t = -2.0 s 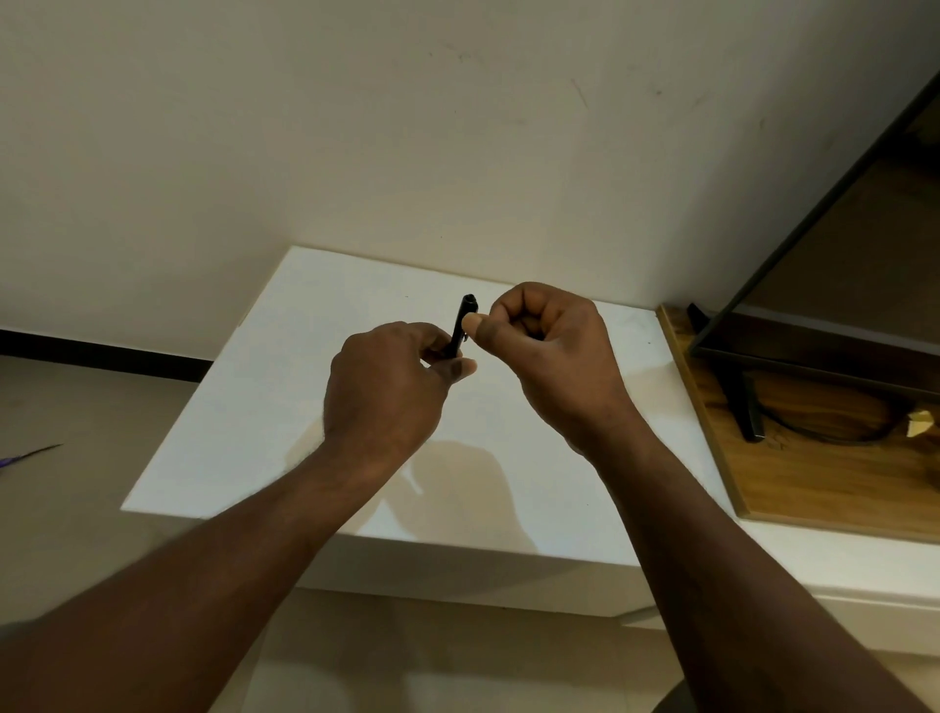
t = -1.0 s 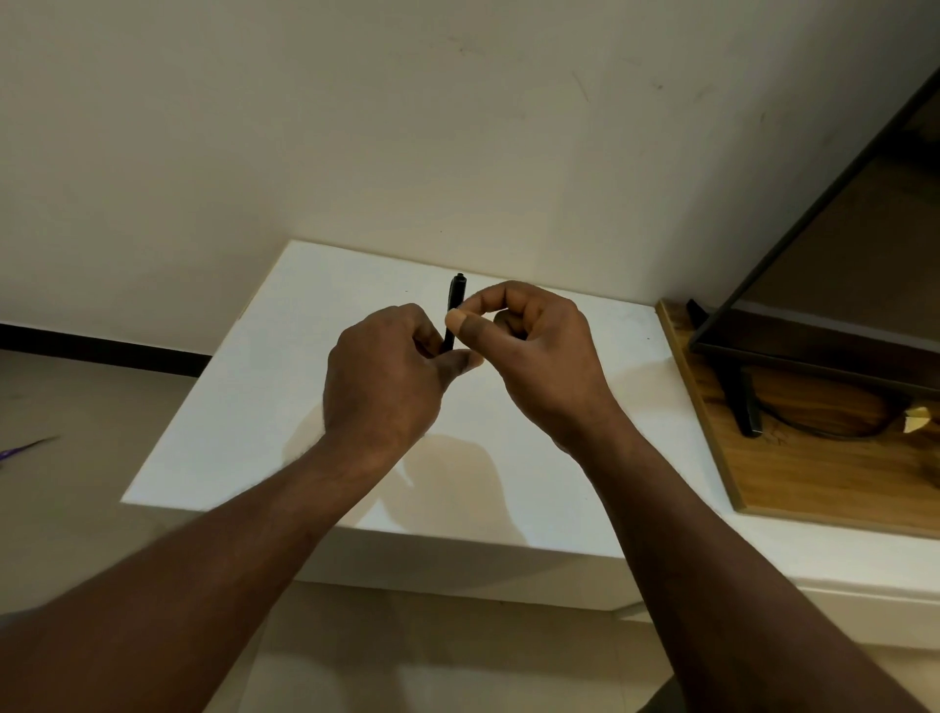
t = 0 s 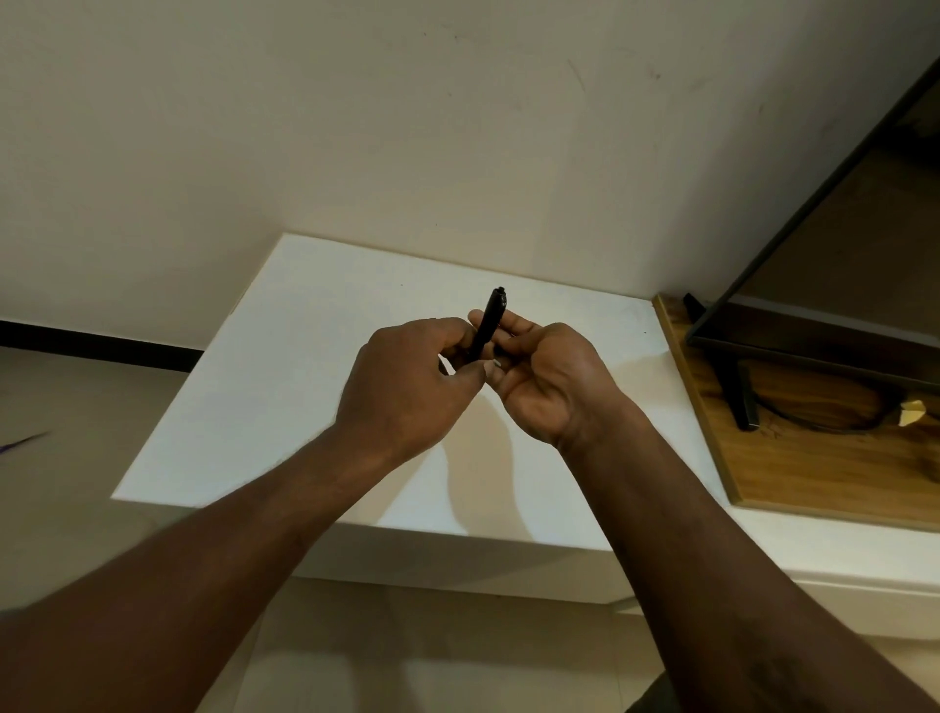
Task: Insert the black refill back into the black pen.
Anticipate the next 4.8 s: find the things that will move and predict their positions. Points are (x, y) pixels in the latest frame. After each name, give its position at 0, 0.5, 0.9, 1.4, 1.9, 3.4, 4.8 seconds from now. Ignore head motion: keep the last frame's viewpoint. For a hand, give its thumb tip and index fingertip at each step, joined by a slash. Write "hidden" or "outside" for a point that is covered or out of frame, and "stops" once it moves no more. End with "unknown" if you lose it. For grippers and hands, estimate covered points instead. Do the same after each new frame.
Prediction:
black pen: (483, 332) (476, 334) (475, 338) (482, 354) (487, 330) (441, 296) (458, 334)
left hand: (487, 359)/(486, 355) (482, 357)/(472, 362) (482, 356)/(471, 359) (479, 364)/(463, 373) (488, 336)/(477, 334) (457, 310)/(442, 301) (459, 345)/(455, 338)
right hand: (502, 357)/(477, 321) (485, 356)/(463, 327) (487, 355)/(465, 326) (485, 345)/(464, 324) (502, 327)/(480, 314) (487, 305)/(497, 320) (501, 293)/(493, 286)

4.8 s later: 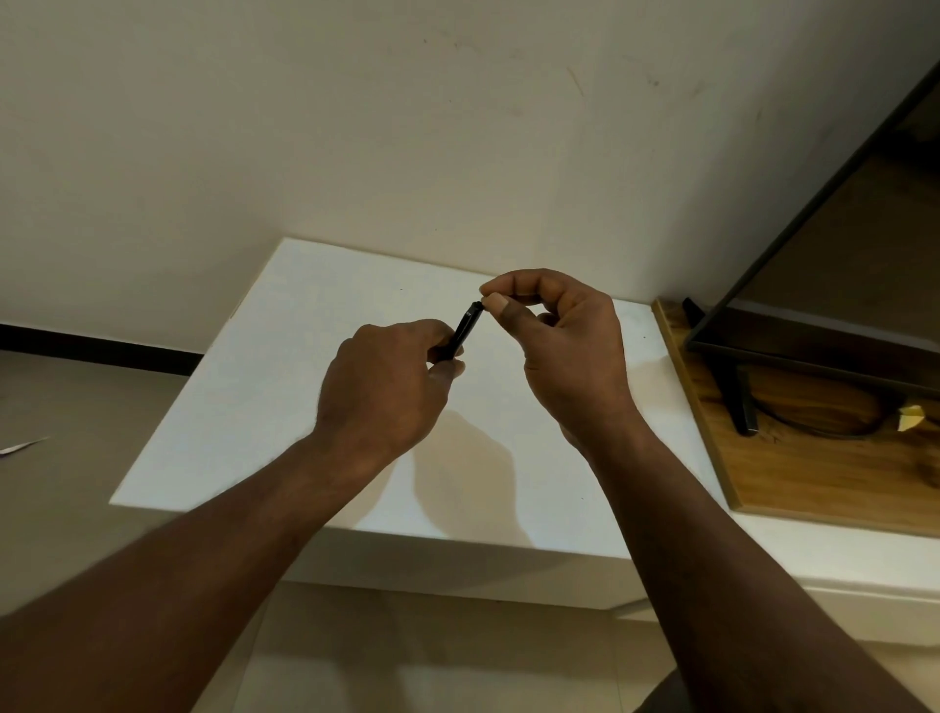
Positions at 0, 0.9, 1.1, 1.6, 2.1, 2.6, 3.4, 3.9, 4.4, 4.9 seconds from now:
right hand: (500, 299)/(492, 292) (506, 304)/(500, 307) (508, 315)/(502, 320) (532, 364)/(517, 329) (521, 313)/(518, 317) (516, 301)/(512, 298) (500, 314)/(516, 339) (504, 302)/(505, 314) (501, 295)/(491, 299) (502, 302)/(490, 301)

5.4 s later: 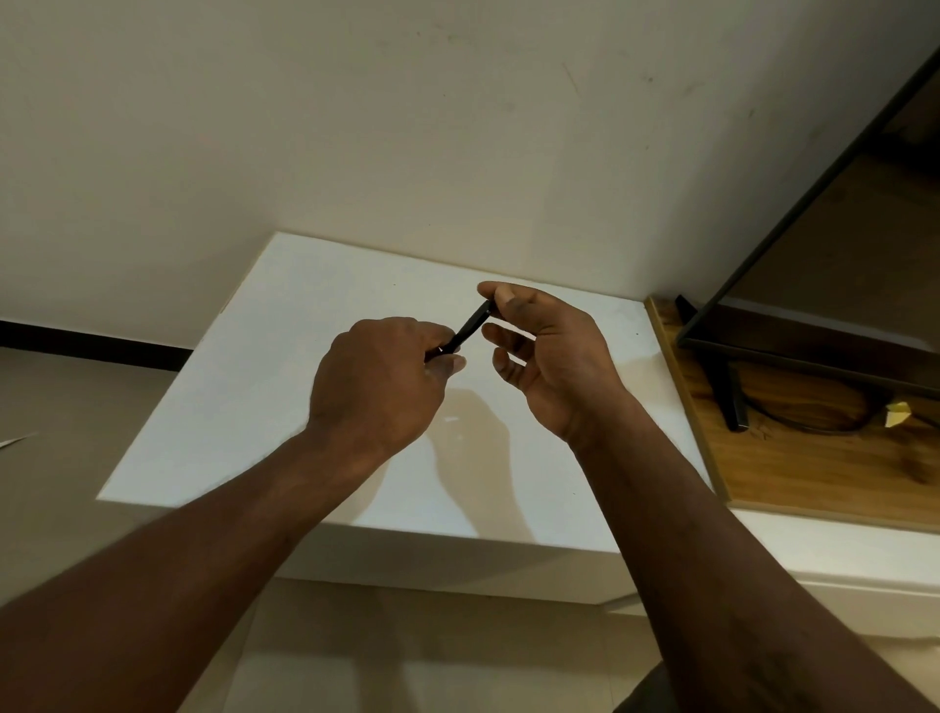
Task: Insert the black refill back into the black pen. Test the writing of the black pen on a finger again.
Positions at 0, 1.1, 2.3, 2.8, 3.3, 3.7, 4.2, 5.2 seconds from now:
black pen: (460, 337) (500, 333) (555, 333) (555, 332) (557, 331) (556, 330) (562, 330) (552, 317)
left hand: (460, 344)/(451, 328) (477, 334)/(484, 367) (494, 405)/(499, 399) (497, 402)/(501, 396) stops
right hand: (497, 296)/(481, 293) (552, 262)/(516, 274) (597, 269)/(585, 309) (596, 267)/(586, 305) (596, 265)/(590, 304) (596, 264)/(588, 304) (606, 268)/(596, 304) (581, 239)/(577, 293)

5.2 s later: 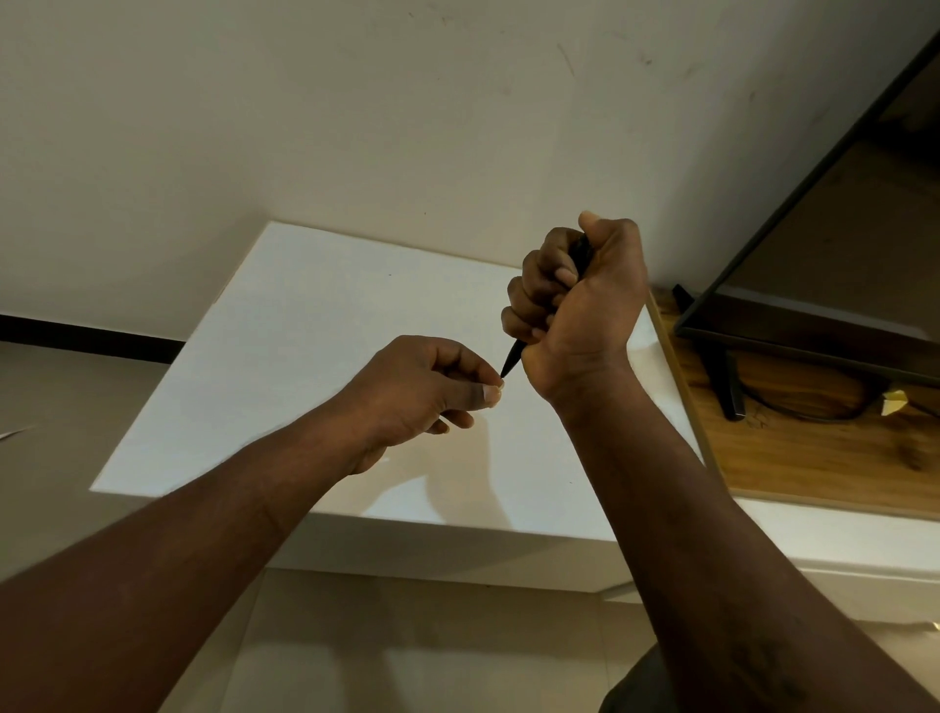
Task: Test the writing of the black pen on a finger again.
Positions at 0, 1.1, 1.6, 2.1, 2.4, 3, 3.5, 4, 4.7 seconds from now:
right hand: (576, 226)/(572, 281) (548, 227)/(553, 288) (549, 230)/(555, 287) (552, 225)/(558, 286) (549, 228)/(556, 286) (548, 228)/(554, 286) (550, 228)/(554, 287) (552, 228)/(554, 286) (591, 230)/(586, 283)

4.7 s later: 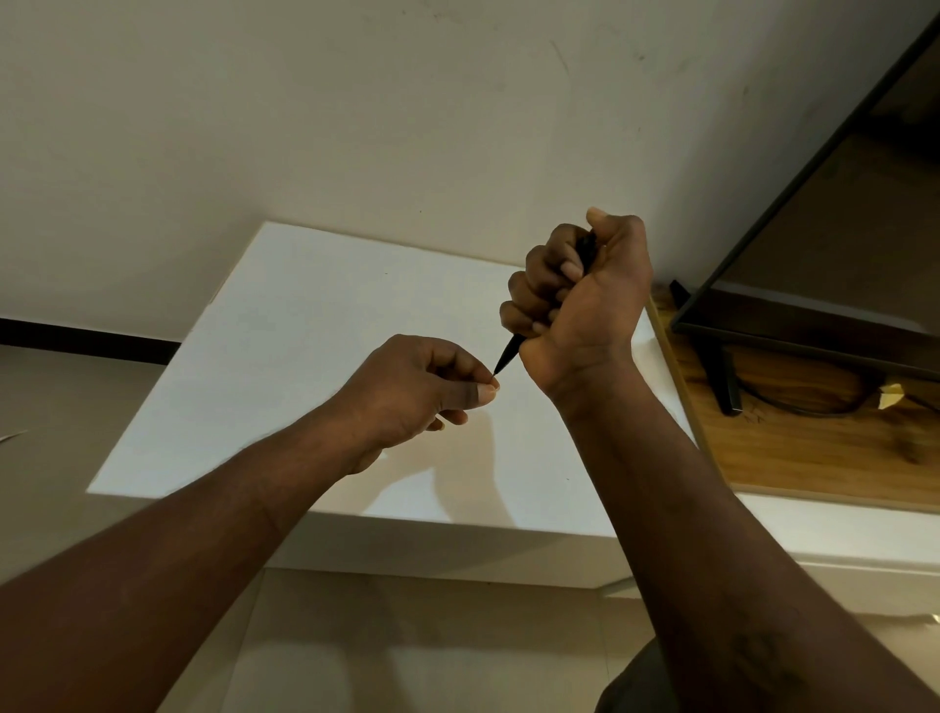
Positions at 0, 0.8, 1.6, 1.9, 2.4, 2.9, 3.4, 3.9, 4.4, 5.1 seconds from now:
black pen: (548, 301) (569, 303) (570, 302) (572, 302) (574, 302) (575, 302) (573, 303) (575, 304) (573, 303) (561, 307)
left hand: (491, 387)/(493, 383) (487, 388)/(494, 378) (483, 389)/(492, 380) (481, 390)/(490, 380) (475, 387)/(488, 378) (479, 382)/(486, 371) (471, 371)/(481, 365) (469, 374)/(482, 364) (466, 374)/(481, 363) (464, 335)/(485, 353)
right hand: (583, 226)/(579, 279) (614, 236)/(602, 282) (616, 237)/(604, 281) (619, 236)/(606, 280) (621, 238)/(605, 281) (625, 238)/(608, 282) (620, 240)/(605, 282) (623, 237)/(605, 281) (619, 240)/(606, 281) (604, 243)/(589, 285)

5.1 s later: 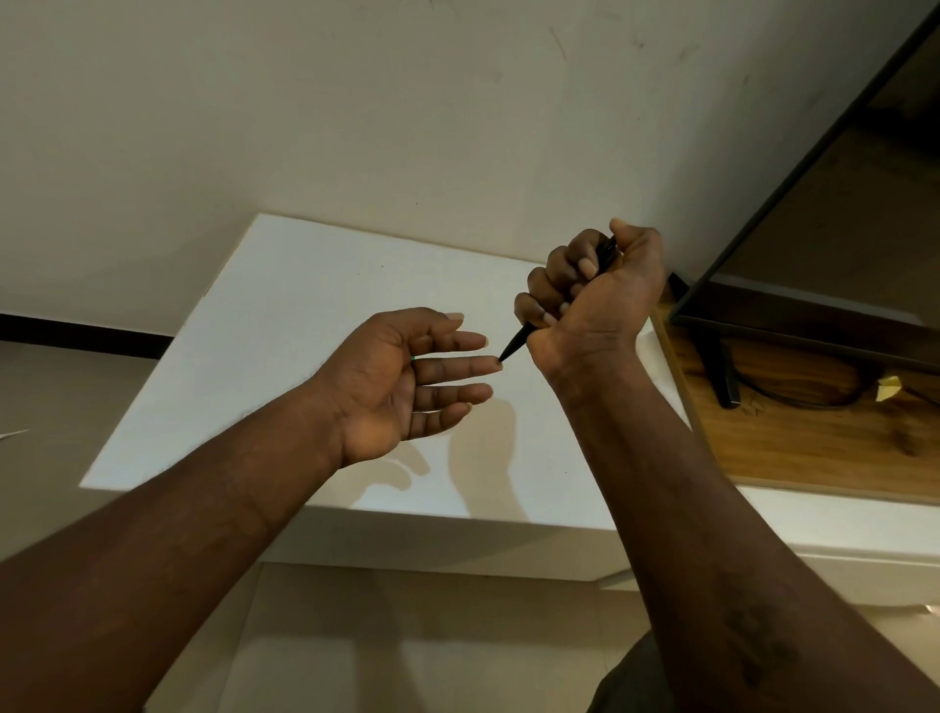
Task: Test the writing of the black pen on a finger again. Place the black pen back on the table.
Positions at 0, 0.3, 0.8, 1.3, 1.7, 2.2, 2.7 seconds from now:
black pen: (560, 298) (556, 300) (541, 288) (507, 299) (488, 314) (457, 343) (448, 387)
left hand: (461, 327)/(483, 346) (453, 316)/(479, 341) (441, 304)/(474, 332) (470, 358)/(476, 351) (476, 360)/(470, 359) (426, 354)/(420, 348) (397, 405)/(391, 349)
right hand: (602, 234)/(588, 277) (599, 234)/(580, 281) (605, 223)/(536, 244) (533, 253)/(491, 245) (507, 267)/(471, 269) (440, 350)/(455, 363) (433, 393)/(460, 391)

